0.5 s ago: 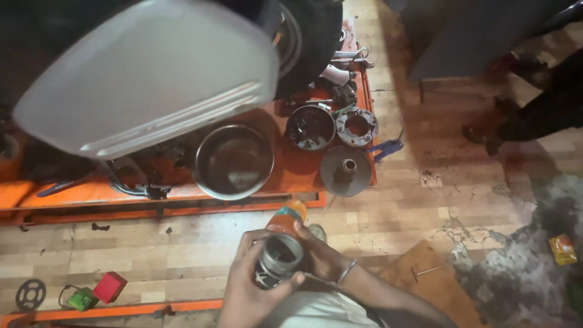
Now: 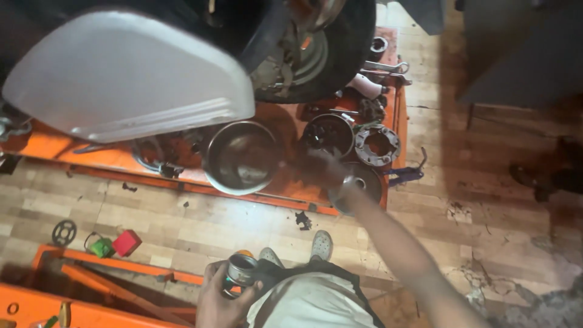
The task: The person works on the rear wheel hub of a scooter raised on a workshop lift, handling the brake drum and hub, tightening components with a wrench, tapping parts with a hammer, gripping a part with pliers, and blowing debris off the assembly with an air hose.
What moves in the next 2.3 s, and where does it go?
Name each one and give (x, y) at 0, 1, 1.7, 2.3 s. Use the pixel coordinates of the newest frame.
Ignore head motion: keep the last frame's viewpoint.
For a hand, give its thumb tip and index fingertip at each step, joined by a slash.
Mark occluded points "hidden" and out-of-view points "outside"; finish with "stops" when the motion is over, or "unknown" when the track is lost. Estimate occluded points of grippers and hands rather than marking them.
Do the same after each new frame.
metal cylindrical hub part held together with an orange-capped container: (240, 272) (167, 288) (176, 285) (194, 268)
left hand: (259, 282)/(237, 261) (184, 296)/(170, 284) (195, 295)/(188, 285) (209, 280)/(197, 265)
right hand: (287, 168)/(288, 165) (266, 186)/(264, 164) (298, 175)/(296, 159) (291, 166)/(297, 165)

